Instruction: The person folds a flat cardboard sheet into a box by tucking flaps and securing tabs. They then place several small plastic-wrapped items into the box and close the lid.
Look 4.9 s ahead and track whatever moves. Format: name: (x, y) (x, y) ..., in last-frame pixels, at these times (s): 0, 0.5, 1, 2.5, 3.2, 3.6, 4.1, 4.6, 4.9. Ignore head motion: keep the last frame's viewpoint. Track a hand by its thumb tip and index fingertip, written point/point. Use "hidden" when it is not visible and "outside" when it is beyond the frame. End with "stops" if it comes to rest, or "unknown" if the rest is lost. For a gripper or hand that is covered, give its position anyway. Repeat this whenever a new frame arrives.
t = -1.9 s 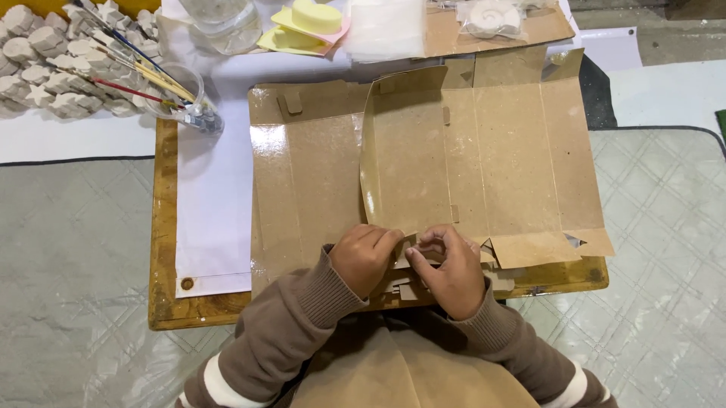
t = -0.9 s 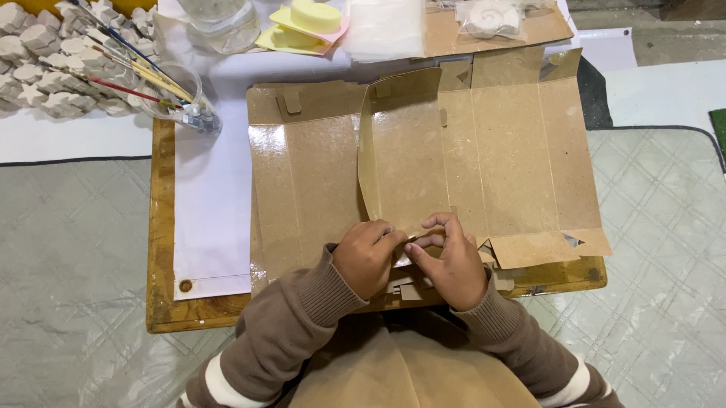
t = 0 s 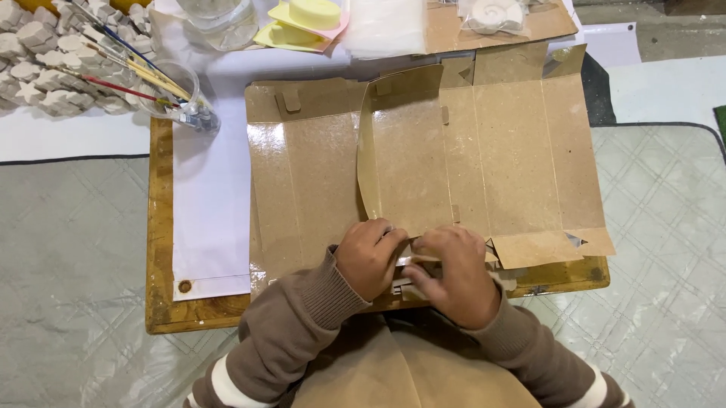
brown cardboard folding box: (476, 162) (478, 163) (477, 163) (477, 161) (475, 163) (475, 163) (462, 169) (452, 178) (429, 180)
left hand: (398, 241)/(406, 236) (393, 240)/(405, 238) (389, 240)/(407, 240) (403, 246)/(404, 250) (400, 244)/(404, 253) (397, 248)/(408, 253) (393, 257)/(393, 248) (352, 246)/(362, 254) (319, 263)/(326, 263)
right hand: (406, 265)/(418, 246) (413, 255)/(411, 258) (410, 254)/(409, 255) (423, 247)/(419, 248) (419, 250)/(417, 250) (415, 252)/(415, 250) (437, 284)/(445, 236) (586, 257)/(563, 228) (535, 268)/(537, 251)

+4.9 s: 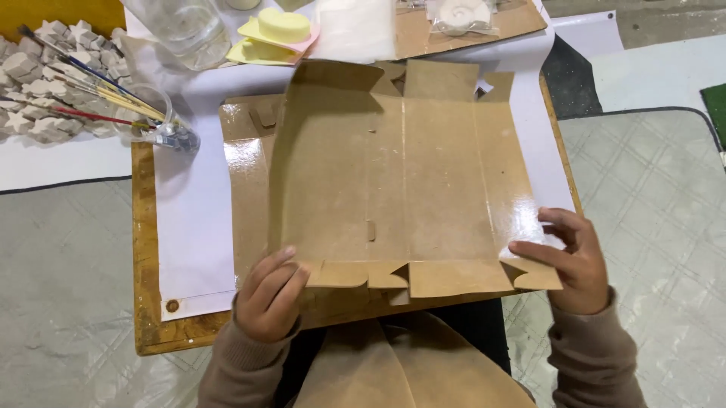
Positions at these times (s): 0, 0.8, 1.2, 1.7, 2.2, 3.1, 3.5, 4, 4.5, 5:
brown cardboard folding box: (403, 181) (354, 169) (352, 161) (352, 167) (351, 165) (349, 167) (347, 167) stops
left hand: (296, 272)/(304, 272) (374, 289)/(365, 259) (374, 249)/(369, 254) (373, 273)/(366, 257) (409, 234)/(411, 230) (406, 237)/(408, 240) (405, 238)/(407, 240) (410, 243)/(412, 245) (364, 273)/(363, 247) (334, 258)/(340, 258)
right hand: (517, 262)/(517, 244) (475, 231)/(463, 220) (475, 230)/(458, 224) (453, 234)/(445, 229) (463, 236)/(455, 222) (445, 233)/(441, 237) (450, 227)/(445, 230) (436, 231)/(433, 233) (429, 241)/(425, 234) (426, 238)/(420, 232)

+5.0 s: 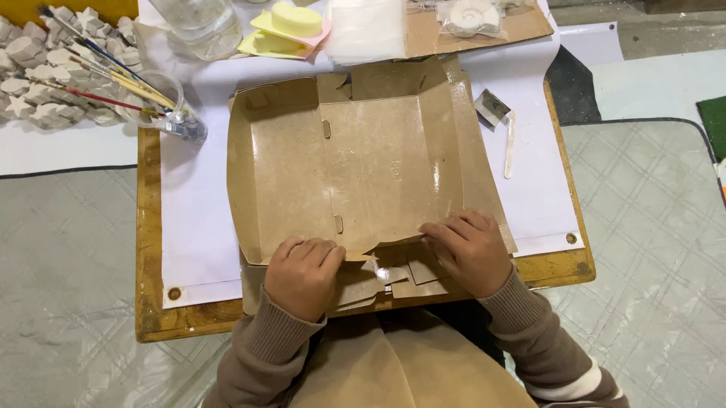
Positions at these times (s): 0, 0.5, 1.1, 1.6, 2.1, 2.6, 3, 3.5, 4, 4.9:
brown cardboard folding box: (349, 167) (347, 167) (353, 168) (358, 166) (367, 161) (379, 160) (383, 158) (382, 156) (374, 158) (381, 154)
left hand: (337, 254)/(343, 254) (344, 248)/(349, 247) (370, 247)/(374, 254) (373, 244)/(377, 249) (392, 248)/(391, 252) (418, 255)/(420, 253) (376, 257)/(359, 245) (384, 239)/(384, 239) (383, 250)/(308, 238) (397, 246)/(365, 213)
right hand: (428, 236)/(422, 231) (422, 241)/(415, 233) (420, 243)/(413, 235) (421, 243)/(414, 240) (419, 245)/(413, 242) (421, 251)/(417, 244) (423, 246)/(411, 240) (422, 248)/(410, 244) (419, 248)/(406, 243) (419, 251)/(417, 232)

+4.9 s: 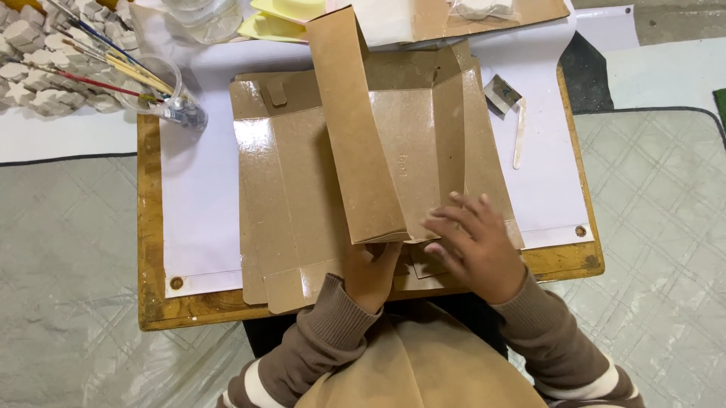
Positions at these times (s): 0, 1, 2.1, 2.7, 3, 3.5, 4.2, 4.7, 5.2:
brown cardboard folding box: (388, 145) (380, 175) (385, 175) (440, 197) (420, 164) (416, 160) (410, 148) (410, 143) (424, 139)
left hand: (403, 240)/(371, 206) (274, 176)/(251, 122) (371, 262)/(367, 253) (345, 252)/(331, 258) (333, 244)/(351, 219) (356, 260)/(356, 260) (377, 259)/(376, 257) (389, 253)/(386, 254) (394, 250)/(393, 257)
right hand: (427, 245)/(425, 226) (485, 212)/(470, 207) (491, 227)/(498, 190) (485, 302)/(507, 283) (447, 256)/(456, 254) (413, 252)/(415, 252) (409, 243)/(407, 244) (412, 243)/(406, 242) (422, 236)/(426, 241)

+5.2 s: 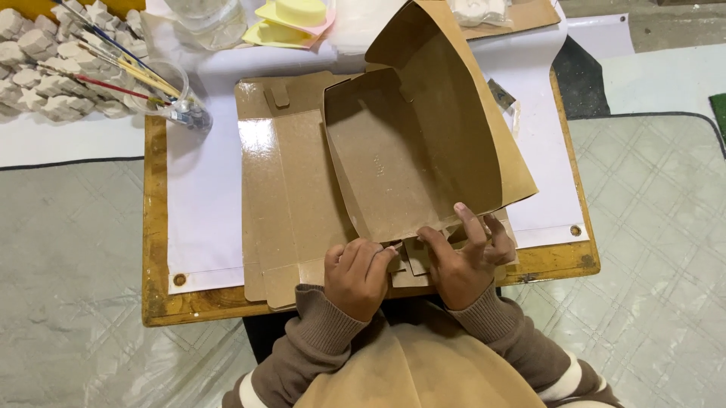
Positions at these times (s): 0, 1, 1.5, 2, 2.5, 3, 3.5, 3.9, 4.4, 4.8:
brown cardboard folding box: (420, 138) (426, 134) (417, 129) (405, 131) (402, 131) (405, 133) (412, 134) (412, 182) stops
left hand: (391, 246)/(390, 253) (410, 238)/(406, 230) (406, 233)/(401, 234) (405, 238)/(401, 238) (402, 235)/(401, 237) (409, 238)/(409, 233) (397, 244)/(399, 247) (347, 233)/(238, 224) (296, 176)/(287, 130) (321, 192)/(304, 152)
right hand: (419, 232)/(423, 238) (490, 232)/(484, 231) (450, 226)/(445, 226) (437, 224)/(429, 223) (432, 231)/(424, 231) (425, 239)/(420, 236) (454, 231)/(442, 233) (507, 211)/(501, 206) (492, 195)/(516, 125) (510, 171)/(505, 158)

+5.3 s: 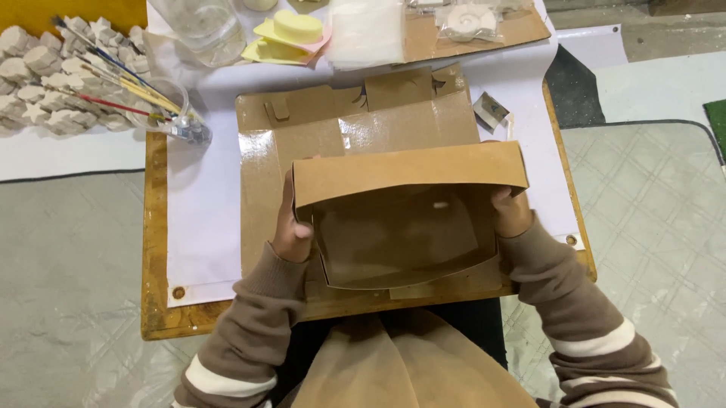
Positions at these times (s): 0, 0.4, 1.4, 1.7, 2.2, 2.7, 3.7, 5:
brown cardboard folding box: (408, 215) (404, 203) (388, 183) (382, 161) (381, 185) (378, 183) (389, 193) (362, 165)
plastic-wrapped white plaster figure: (508, 3) (508, 3) (508, 3) (508, 3) (508, 3) (508, 3) outside (402, 204)
left hand: (307, 238)/(306, 155) (310, 188)/(291, 153) (273, 118)/(296, 110) (247, 122)/(271, 90) (277, 124)/(295, 111) (268, 131)/(285, 112) (274, 136)/(288, 111) (247, 157)/(238, 126)
right hand: (497, 176)/(491, 134) (528, 179)/(513, 118) (500, 85)/(462, 70) (495, 57)/(457, 48) (462, 83)/(447, 80) outside (495, 14)/outside (418, 203)/(414, 181)

